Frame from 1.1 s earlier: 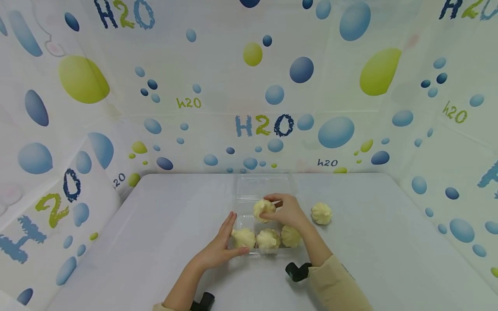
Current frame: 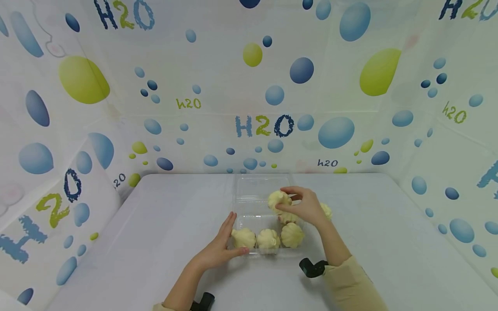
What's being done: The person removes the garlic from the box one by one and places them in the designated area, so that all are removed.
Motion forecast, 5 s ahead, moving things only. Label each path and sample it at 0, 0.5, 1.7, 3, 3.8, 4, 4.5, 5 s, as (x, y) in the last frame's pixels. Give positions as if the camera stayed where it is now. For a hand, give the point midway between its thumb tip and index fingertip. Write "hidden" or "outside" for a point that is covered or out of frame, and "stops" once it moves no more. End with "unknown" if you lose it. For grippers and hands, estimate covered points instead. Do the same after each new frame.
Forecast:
white garlic bulb: (279, 202) (291, 199) (316, 196) (339, 198) (342, 206) (342, 209) (341, 213) (339, 213)
right hand: (272, 198) (284, 195) (311, 192) (337, 193) (339, 201) (339, 203) (336, 207) (333, 207)

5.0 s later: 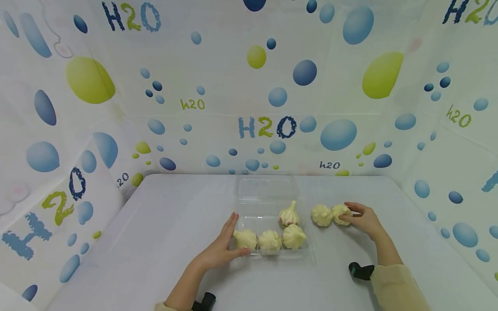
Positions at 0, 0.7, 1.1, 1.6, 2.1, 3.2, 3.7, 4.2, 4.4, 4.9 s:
right hand: (335, 209) (337, 208) (339, 204) (340, 196) (335, 193) (308, 195) (297, 197) (288, 199) (285, 200) (281, 203)

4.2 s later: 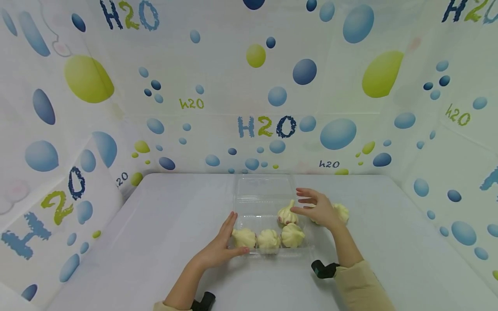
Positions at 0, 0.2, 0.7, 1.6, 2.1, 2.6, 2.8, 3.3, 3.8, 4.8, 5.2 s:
garlic bulb with long stem and purple streaks: (288, 215) (288, 215) (288, 215) (283, 216) (280, 218) (277, 220) (277, 219) (281, 207) (287, 201) (307, 194) (320, 193)
right hand: (287, 198) (285, 199) (281, 202) (274, 209) (270, 214) (267, 221) (267, 220) (271, 207) (277, 199) (298, 192) (311, 191)

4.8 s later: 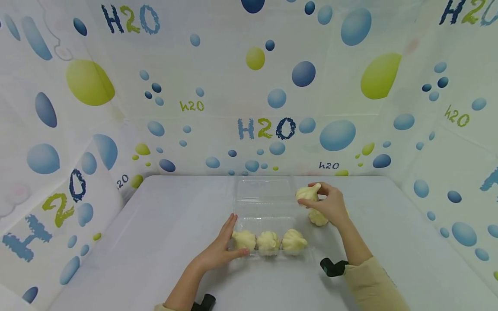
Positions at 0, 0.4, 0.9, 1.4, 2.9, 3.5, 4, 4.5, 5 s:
garlic bulb with long stem and purple streaks: (307, 195) (320, 194) (340, 193) (353, 195) (360, 211) stops
right hand: (297, 194) (311, 192) (331, 191) (344, 192) (353, 206) (352, 207) (355, 205) (356, 205) (361, 199)

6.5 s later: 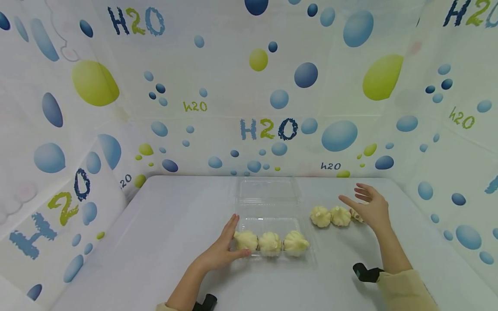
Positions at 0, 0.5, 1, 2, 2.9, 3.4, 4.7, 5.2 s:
right hand: (344, 190) (321, 190) (308, 192) (279, 199) (256, 207) (246, 213) (236, 232) (236, 239)

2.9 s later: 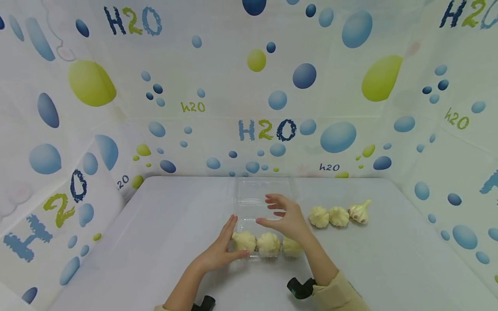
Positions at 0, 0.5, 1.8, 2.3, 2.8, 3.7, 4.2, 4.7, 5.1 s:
white garlic bulb: (244, 242) (244, 242) (244, 242) (244, 241) (243, 241) (247, 231) (251, 223) (257, 217) (266, 215)
right hand: (255, 208) (245, 214) (235, 233) (235, 240) (234, 241) (237, 230) (243, 221) (249, 215) (258, 214)

